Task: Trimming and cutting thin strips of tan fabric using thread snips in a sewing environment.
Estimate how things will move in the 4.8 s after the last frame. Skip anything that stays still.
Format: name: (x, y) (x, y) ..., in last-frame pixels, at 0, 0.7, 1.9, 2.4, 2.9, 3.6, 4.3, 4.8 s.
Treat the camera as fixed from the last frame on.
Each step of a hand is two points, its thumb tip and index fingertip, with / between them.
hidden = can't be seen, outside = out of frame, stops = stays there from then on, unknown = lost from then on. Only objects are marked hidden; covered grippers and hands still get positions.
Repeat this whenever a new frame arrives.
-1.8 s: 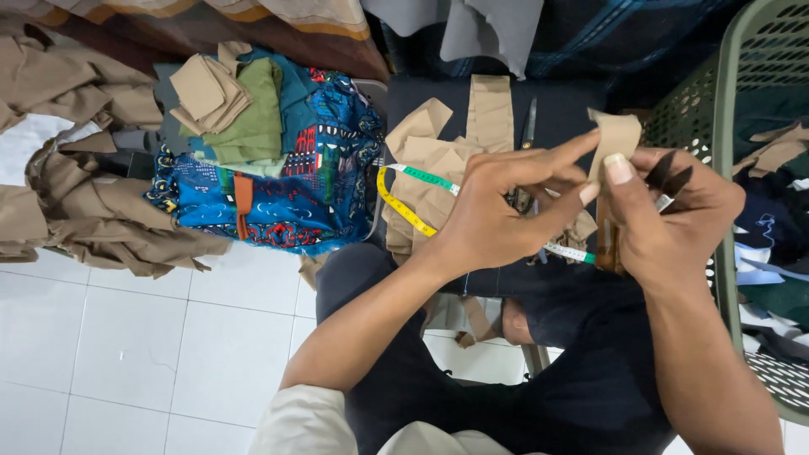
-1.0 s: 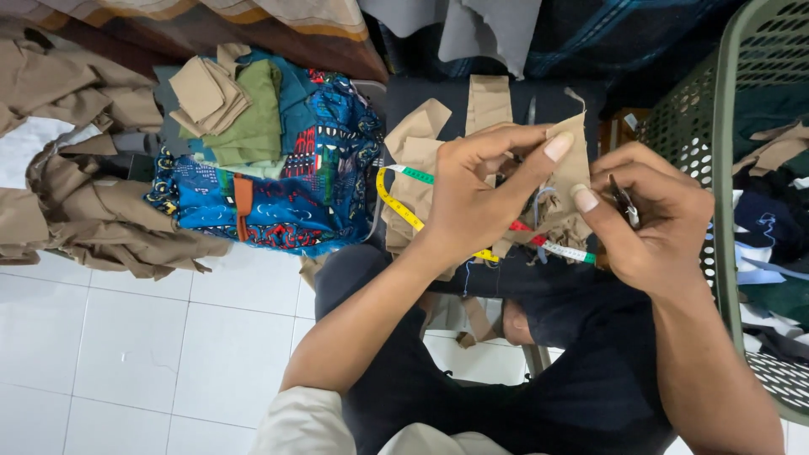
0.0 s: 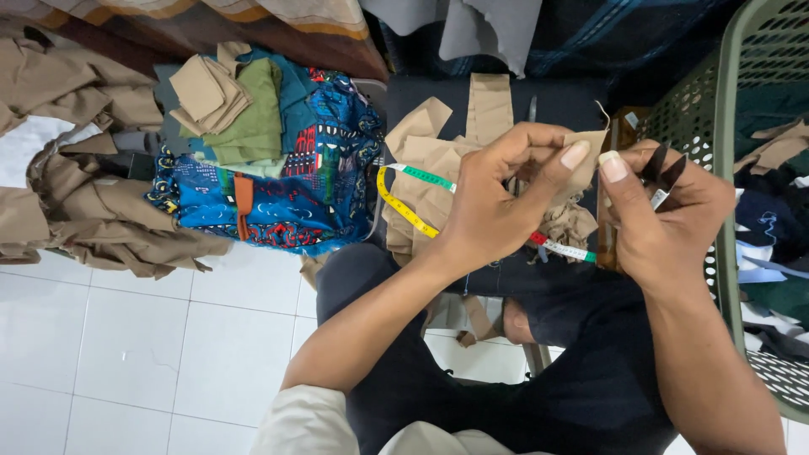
black thread snips: (661, 183) (677, 177) (720, 164) (734, 159) (744, 152) (689, 161) (635, 186) (639, 196)
left hand: (578, 159)/(583, 147) (588, 185)/(586, 144) (594, 198)/(601, 122) (598, 214)/(613, 127) (597, 220)/(613, 133) (579, 204)/(596, 118) stops
right hand: (607, 155)/(605, 185) (625, 147)/(623, 178) (670, 132)/(663, 197) (685, 124)/(663, 152) (704, 117)/(691, 151) (640, 134)/(642, 154) (588, 173)/(604, 210) (580, 200)/(593, 224)

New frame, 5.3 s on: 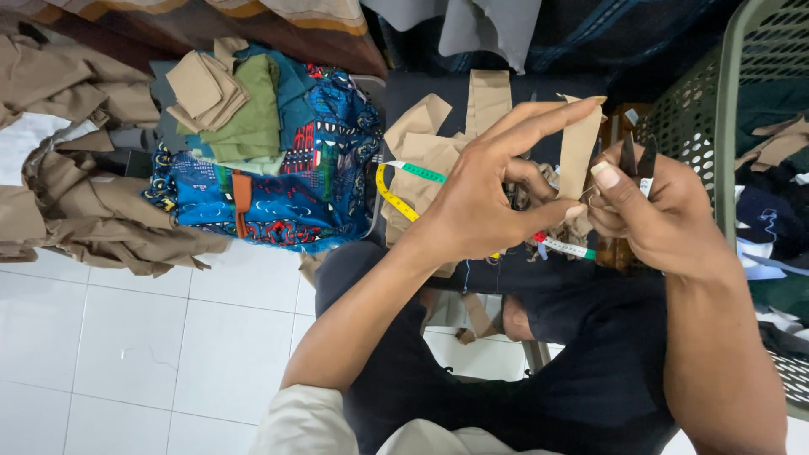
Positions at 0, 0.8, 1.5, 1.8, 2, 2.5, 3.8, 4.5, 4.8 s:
tan fabric strip: (578, 149) (562, 139) (560, 135) (561, 136) (561, 133) (557, 124) stops
black thread snips: (640, 172) (612, 183) (595, 183) (591, 182) (591, 180) (600, 169) stops
left hand: (573, 199)/(594, 106) (578, 193)/(573, 85) (577, 188)/(568, 84) (580, 188)/(569, 85) (578, 185)/(567, 83) (583, 182)/(550, 72) (584, 178)/(543, 73) (574, 170)/(541, 82) (574, 171)/(543, 81)
right hand: (602, 173)/(615, 204) (616, 190)/(591, 166) (603, 179)/(588, 186) (601, 180)/(585, 186) (602, 175)/(591, 189) (606, 164)/(592, 188) (607, 163)/(593, 217) (611, 165)/(585, 196) (611, 165)/(588, 193)

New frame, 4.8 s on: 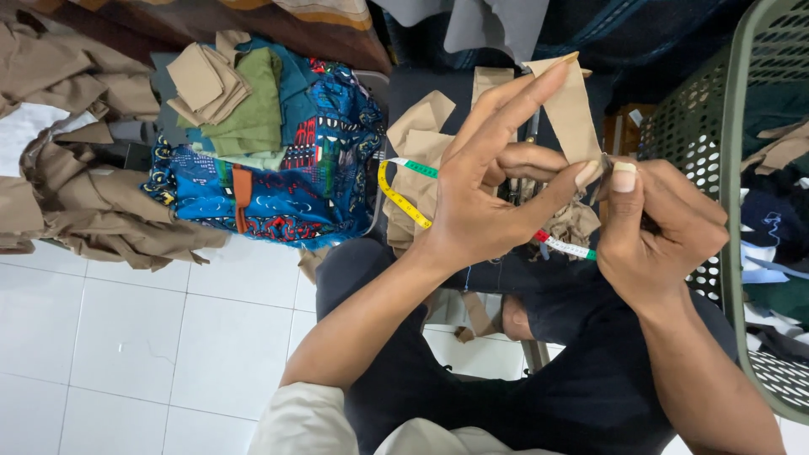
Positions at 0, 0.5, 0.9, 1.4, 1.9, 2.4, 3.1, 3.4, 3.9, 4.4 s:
tan fabric strip: (571, 118) (574, 118) (590, 128) (614, 161) (606, 183) (593, 150) stops
black thread snips: (604, 171) (624, 176) (689, 161) (699, 170) (726, 171) (639, 170) (628, 164) (625, 162) (629, 154) (634, 147)
left hand: (585, 171)/(557, 79) (586, 171)/(557, 79) (590, 187)/(592, 101) (601, 217)/(628, 129) (612, 222)/(627, 177) (586, 167)/(596, 157) (589, 172)/(596, 145) stops
right hand: (622, 166)/(597, 194) (649, 167)/(611, 214) (657, 148)/(644, 127) (660, 152)/(636, 143) (662, 140)/(657, 169) (656, 154)/(645, 224) (647, 152)/(638, 218) (640, 155)/(614, 194) (644, 147)/(611, 176) (652, 139)/(630, 206)

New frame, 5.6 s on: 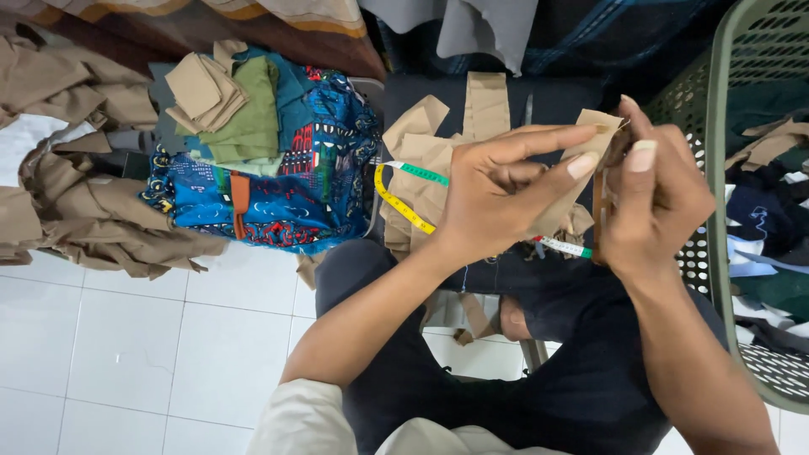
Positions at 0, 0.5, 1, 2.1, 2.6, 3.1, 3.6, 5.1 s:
tan fabric strip: (579, 171) (577, 183) (575, 183) (578, 188) (579, 189) (564, 164) (543, 158) (554, 112)
black thread snips: (619, 152) (618, 149) (620, 147) (627, 149) (629, 150) (640, 145) (565, 141) (539, 202)
left hand: (583, 168)/(588, 133) (582, 173)/(588, 135) (583, 175)/(590, 136) (588, 176)/(597, 139) (588, 177)/(598, 140) (573, 162)/(578, 122) (530, 160)/(560, 152) (521, 144)/(526, 149)
right hand: (644, 147)/(621, 111) (625, 162)/(628, 130) (625, 155)/(625, 131) (630, 159)/(632, 133) (632, 163)/(636, 134) (670, 137)/(657, 103) (574, 135)/(572, 131) (654, 52)/(657, 87)

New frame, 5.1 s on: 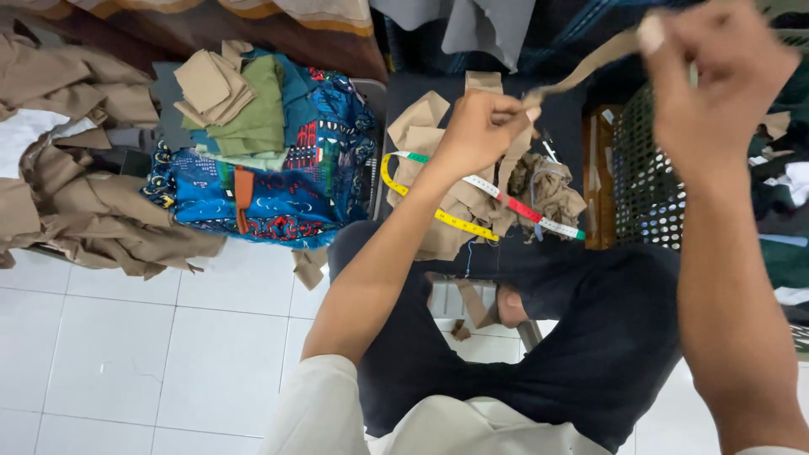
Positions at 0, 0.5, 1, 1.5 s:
tan fabric strip: (566, 81) (529, 130) (518, 142) (523, 155)
left hand: (538, 111)/(541, 118) (518, 90)/(524, 78) (522, 96)/(528, 85) (533, 125)/(553, 81)
right hand: (651, 22)/(654, 54) (542, 210)/(538, 199) (517, 215)/(516, 192) (538, 138)/(534, 119)

